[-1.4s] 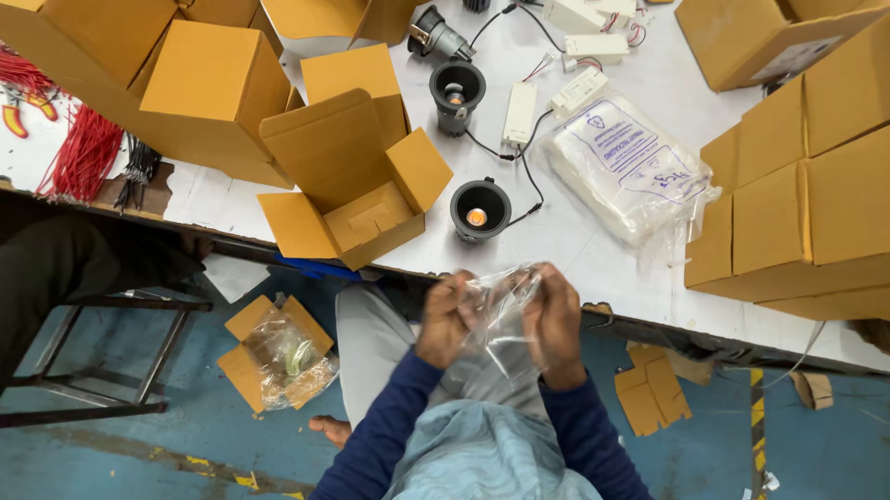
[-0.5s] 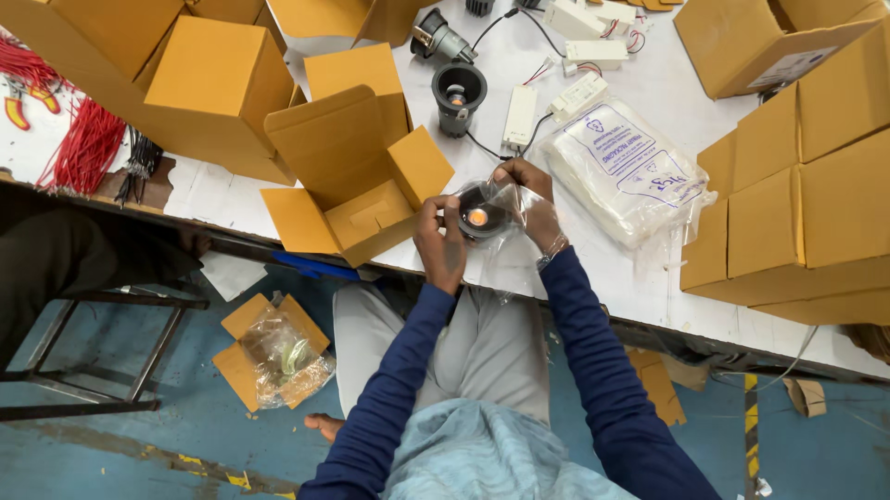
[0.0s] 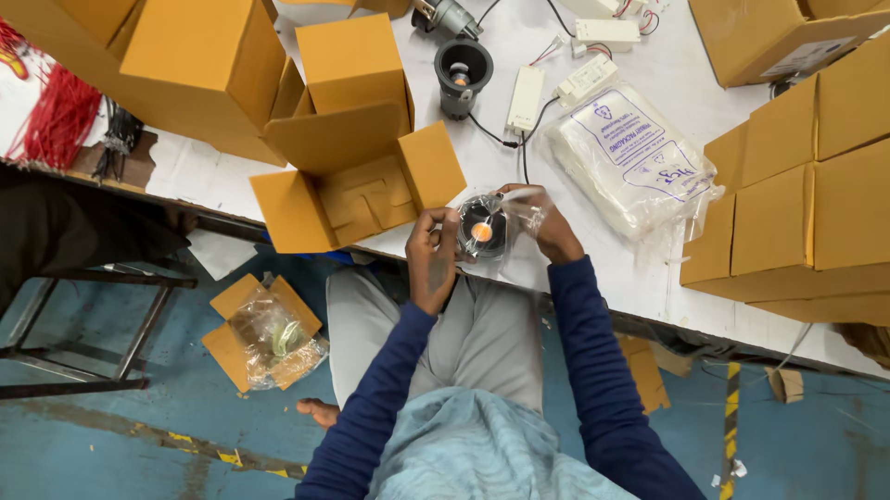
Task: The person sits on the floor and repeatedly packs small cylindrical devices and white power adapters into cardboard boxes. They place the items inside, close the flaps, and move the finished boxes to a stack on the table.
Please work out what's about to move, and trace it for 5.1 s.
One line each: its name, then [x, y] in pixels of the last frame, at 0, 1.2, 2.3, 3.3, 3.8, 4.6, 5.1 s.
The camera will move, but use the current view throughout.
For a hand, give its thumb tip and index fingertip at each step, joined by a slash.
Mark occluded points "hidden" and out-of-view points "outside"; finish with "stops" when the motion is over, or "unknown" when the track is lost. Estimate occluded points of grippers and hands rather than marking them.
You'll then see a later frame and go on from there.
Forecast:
clear plastic bag: [498, 229] [486, 231] [414, 246] [435, 242] [435, 234] [409, 238] [401, 232]
black cylindrical spotlight: [481, 226] [488, 224] [418, 225] [435, 238] [433, 233] [419, 234] [412, 232]
white power adapter: [526, 99] [526, 99] [526, 99] [526, 99] [506, 157] hidden [288, 207]
small brown cardboard box: [362, 192] [362, 192] [418, 195] [409, 216] [405, 210] [401, 212] [397, 206]
left hand: [455, 215]/[460, 220] [457, 263]/[451, 251] [383, 246]/[381, 228] [433, 231]/[424, 213] [440, 242]/[426, 210] [436, 254]/[412, 215] [419, 263]/[402, 224]
right hand: [514, 204]/[507, 196] [518, 242]/[519, 221] [440, 249]/[422, 190] [510, 107]/[513, 101] [483, 146]/[533, 97] [490, 176]/[494, 128] [410, 213]/[378, 188]

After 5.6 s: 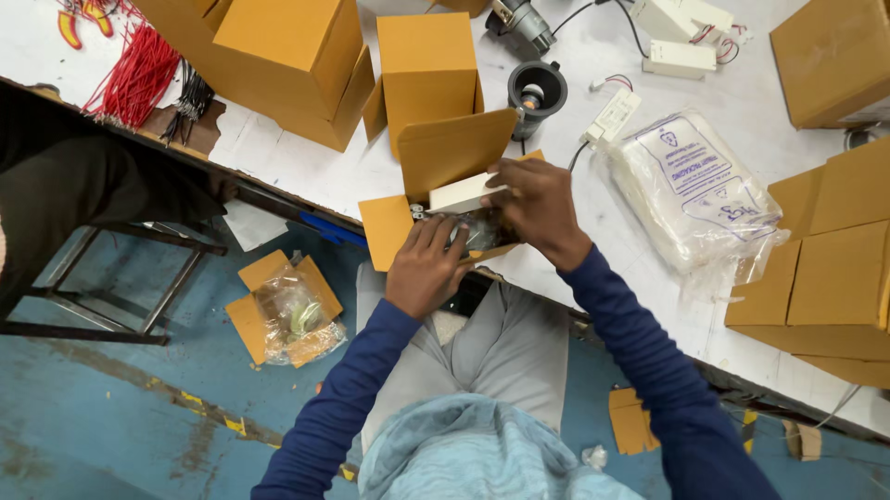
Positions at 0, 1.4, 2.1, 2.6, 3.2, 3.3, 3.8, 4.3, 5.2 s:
clear plastic bag: [480, 232] [477, 232] [478, 233] [434, 249] [434, 249] [434, 249] [434, 249] [434, 249] hidden
black cylindrical spotlight: [480, 233] [478, 233] [478, 235] [435, 250] [435, 250] [435, 250] [435, 250] [435, 250] hidden
white power adapter: [466, 193] [456, 194] [458, 187] [461, 197] [423, 195] [427, 194] [446, 191] [463, 188] hidden
left hand: [468, 266]/[464, 225] [475, 260]/[466, 232] [468, 213]/[445, 187] [429, 207]/[439, 184] [407, 227]/[345, 179] [404, 223]/[360, 176] [441, 197]/[399, 174] [443, 203]/[416, 171] [443, 195]/[409, 166]
right hand: [488, 196]/[490, 177] [494, 198]/[482, 185] [482, 206]/[467, 182] [472, 194]/[465, 181] [451, 211]/[422, 186] [447, 214]/[421, 192] [459, 201]/[455, 185] [485, 233]/[483, 216] [473, 254]/[476, 233]

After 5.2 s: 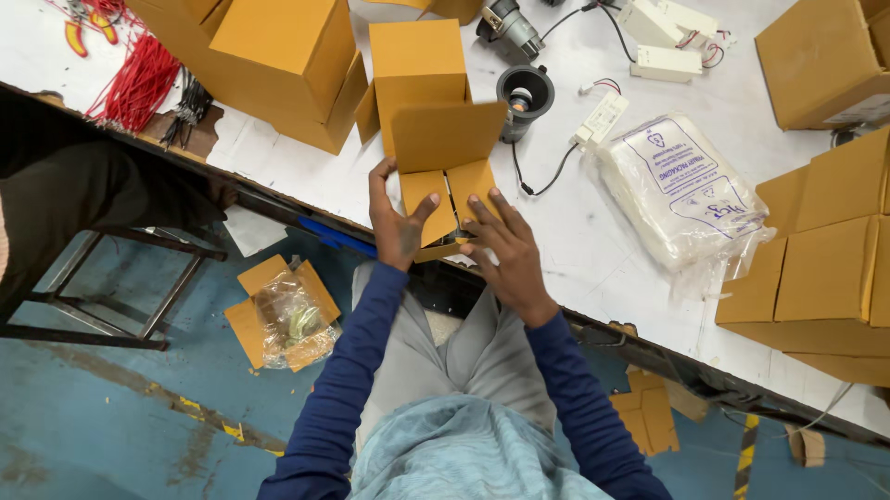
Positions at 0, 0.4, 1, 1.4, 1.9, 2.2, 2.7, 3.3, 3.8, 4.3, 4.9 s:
small brown cardboard box: [448, 199] [457, 202] [450, 195] [449, 191] [445, 191] [450, 191] outside outside stops
small brown cardboard box: [419, 67] [419, 67] [419, 67] [419, 67] [419, 67] [419, 67] [419, 67] [419, 67] [419, 67] [506, 209] [476, 194]
left hand: [435, 192]/[401, 164] [451, 254]/[444, 223] [448, 244]/[456, 229] [450, 254]/[453, 232] [448, 249]/[448, 238] [457, 244]/[432, 179] outside [341, 104]/[252, 80] [417, 151]/[369, 139] [447, 185]/[461, 178] [453, 203]/[419, 137]
right hand: [465, 248]/[468, 228] [500, 227]/[490, 218] [490, 221]/[505, 193] [501, 216]/[498, 200] [522, 236]/[490, 205] [508, 260]/[478, 226] [524, 252]/[517, 238] [523, 251]/[515, 238] [525, 250]/[519, 235] [518, 208]/[578, 167] [532, 189]/[532, 179]

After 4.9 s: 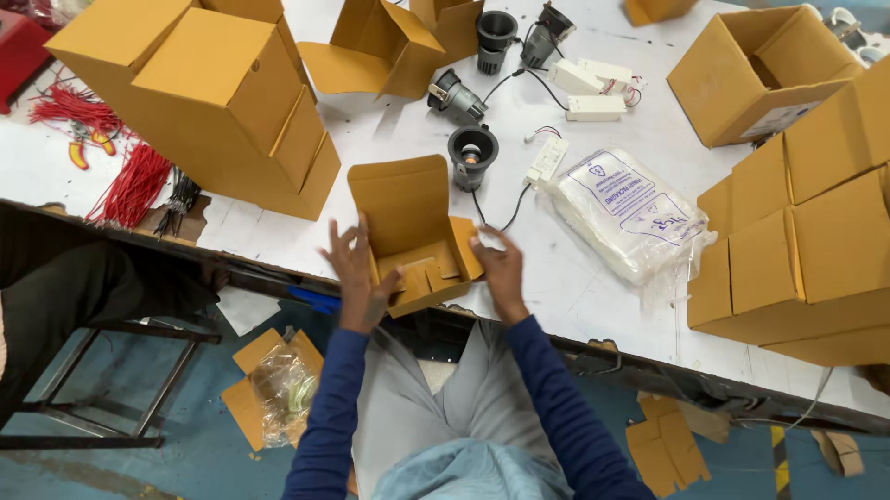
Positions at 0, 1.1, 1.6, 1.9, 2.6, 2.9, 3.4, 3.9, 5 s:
small brown cardboard box: [417, 253] [369, 265] [343, 248] [360, 219] [366, 230] stops
black cylindrical spotlight: [471, 154] [491, 239] stops
left hand: [403, 264]/[358, 214] [417, 272]/[400, 277] [431, 248]/[401, 269] [444, 234]/[435, 232] [493, 321]/[491, 322] [492, 325]/[491, 330] [491, 329]/[487, 332] [492, 336]/[484, 340] [481, 352]/[480, 349]
right hand: [475, 241]/[474, 232] [489, 267]/[494, 243] [686, 267]/[681, 261] [645, 266]/[645, 256] [640, 239]/[642, 240] [651, 257]/[654, 255] [662, 272]/[659, 270] [662, 260]/[657, 259] [651, 271]/[649, 271]

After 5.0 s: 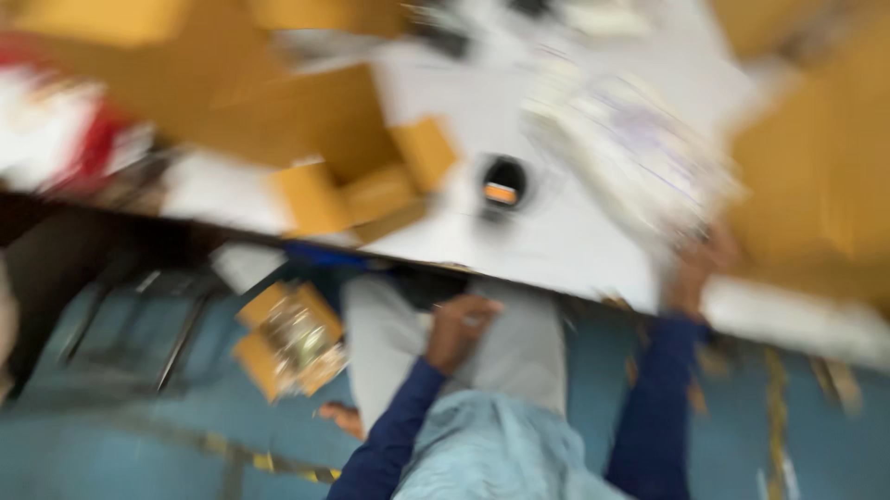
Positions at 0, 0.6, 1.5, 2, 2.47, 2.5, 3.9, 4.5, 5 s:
black cylindrical spotlight: [502, 186] [502, 186] [502, 186] [502, 186] [502, 186] [502, 186] [550, 194] [537, 188] [540, 203]
clear plastic bag: hidden [685, 252] [508, 338] [509, 303] [521, 226] [524, 223] [548, 193] [537, 189] [540, 204]
left hand: [496, 310]/[495, 306] [493, 317]/[482, 323] [492, 291]/[501, 288] [490, 251]/[494, 251] [491, 190]/[487, 193] [490, 189]/[487, 193] [505, 183]/[495, 192] [493, 233]/[486, 195] [509, 256]/[500, 213]
right hand: [690, 224]/[688, 223] [692, 254]/[704, 241] [525, 303]/[524, 294] [540, 252]/[539, 261] [541, 173]/[544, 178] [540, 175]/[543, 179] [559, 202]/[566, 186] [560, 201]/[574, 202] [507, 232]/[523, 208]

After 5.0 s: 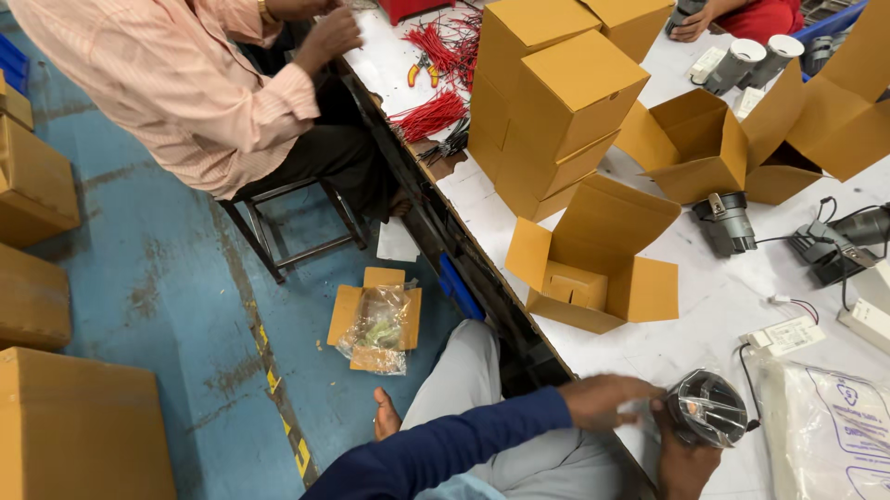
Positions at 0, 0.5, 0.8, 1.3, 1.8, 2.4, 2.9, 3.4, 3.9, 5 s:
small brown cardboard box: [587, 271] [598, 271] [625, 316] [638, 332] [647, 347] [655, 346] [649, 348] [642, 339] [647, 346] [649, 342]
black cylindrical spotlight: [704, 408] [782, 434] [761, 365] [631, 330] [636, 361] [656, 367] [658, 366] [639, 362] [643, 360] [650, 370]
white power adapter: [786, 336] [786, 336] hidden hidden hidden hidden hidden hidden [697, 436] [651, 324]
clear plastic bag: [701, 408] [778, 430] [748, 358] [626, 329] [632, 361] [652, 368] [651, 368] [635, 362] [645, 360] hidden
left hand: [645, 423]/[665, 384] [578, 318]/[570, 294] [578, 350]/[579, 342] [584, 374]/[578, 358] [591, 385]/[581, 369] [619, 361]/[624, 350] [633, 389]/[650, 358] [617, 376]/[642, 354] [632, 352]/[643, 341] [640, 376]/[642, 360]
right hand: [651, 402]/[679, 397] [719, 419]/[763, 413] [698, 403]/[684, 389] [636, 367]/[648, 324] [673, 370]/[649, 341] [744, 369]/[749, 371] [680, 399]/[687, 389] [679, 393]/[692, 378] [726, 415]/[706, 417] [664, 343]/[667, 316]

